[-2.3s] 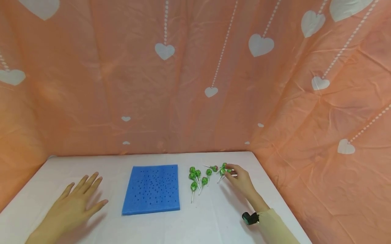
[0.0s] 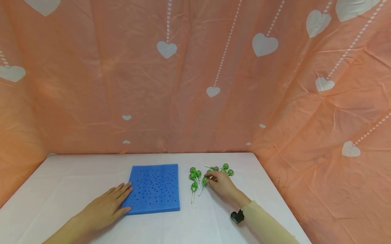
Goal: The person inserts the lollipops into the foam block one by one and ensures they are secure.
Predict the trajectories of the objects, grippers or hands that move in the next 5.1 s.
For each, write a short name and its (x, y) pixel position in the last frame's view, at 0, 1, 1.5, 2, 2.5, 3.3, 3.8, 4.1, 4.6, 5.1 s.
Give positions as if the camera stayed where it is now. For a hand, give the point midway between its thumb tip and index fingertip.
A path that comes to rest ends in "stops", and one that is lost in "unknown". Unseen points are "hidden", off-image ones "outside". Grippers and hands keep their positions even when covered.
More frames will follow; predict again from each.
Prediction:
green lollipop: (205, 182) (194, 170) (182, 166) (169, 167) (158, 169) (150, 171) (148, 173) (147, 173) (145, 175) (144, 176)
right hand: (203, 179) (191, 168) (178, 165) (165, 165) (153, 169) (144, 171) (144, 171) (143, 171) (139, 175) (139, 176)

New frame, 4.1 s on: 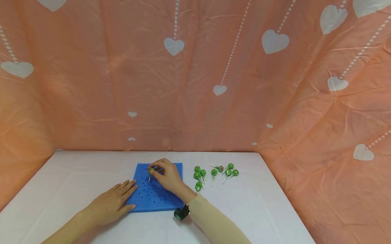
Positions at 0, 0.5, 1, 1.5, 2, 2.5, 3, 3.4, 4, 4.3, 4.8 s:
right hand: (147, 169) (144, 173) (143, 174) (144, 173) (152, 170) (172, 168) (194, 173) (197, 180) (196, 183) stops

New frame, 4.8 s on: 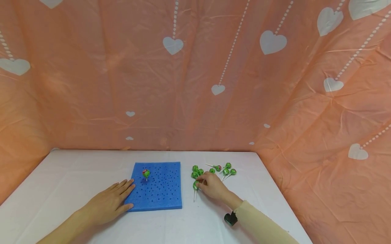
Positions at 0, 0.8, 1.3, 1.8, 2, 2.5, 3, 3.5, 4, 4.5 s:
green lollipop: (196, 185) (194, 175) (187, 169) (177, 167) (173, 167) (164, 167) (160, 168) (157, 169) stops
right hand: (193, 183) (191, 174) (185, 169) (174, 167) (170, 167) (162, 167) (157, 168) (154, 169) stops

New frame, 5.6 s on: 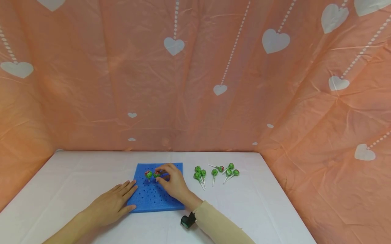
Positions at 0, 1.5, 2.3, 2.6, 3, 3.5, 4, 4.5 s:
green lollipop: (197, 176) (197, 176) (197, 176) (196, 176) (197, 175) (196, 175) (194, 171) (190, 170)
right hand: (153, 175) (188, 169) (194, 176) (193, 175) (193, 176) (193, 175) (191, 172) (187, 170)

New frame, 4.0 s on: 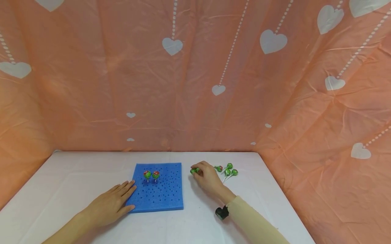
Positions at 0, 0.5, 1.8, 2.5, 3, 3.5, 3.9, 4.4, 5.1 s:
green lollipop: (193, 171) (189, 170) (170, 168) (167, 170) (165, 173) stops
right hand: (190, 171) (186, 169) (168, 168) (165, 170) (163, 173) (162, 175) (162, 174) (163, 173) (175, 168)

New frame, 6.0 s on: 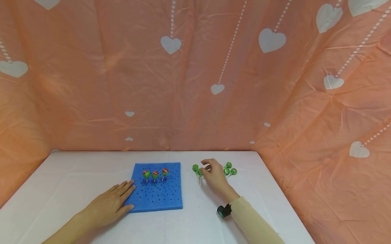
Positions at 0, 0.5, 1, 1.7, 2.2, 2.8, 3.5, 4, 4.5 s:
green lollipop: (200, 172) (200, 172) (200, 171) (201, 171) (199, 167) (192, 165) (181, 164) (176, 165) (173, 166)
right hand: (198, 166) (197, 170) (198, 171) (198, 169) (197, 167) (189, 165) (178, 164) (173, 165) (170, 166)

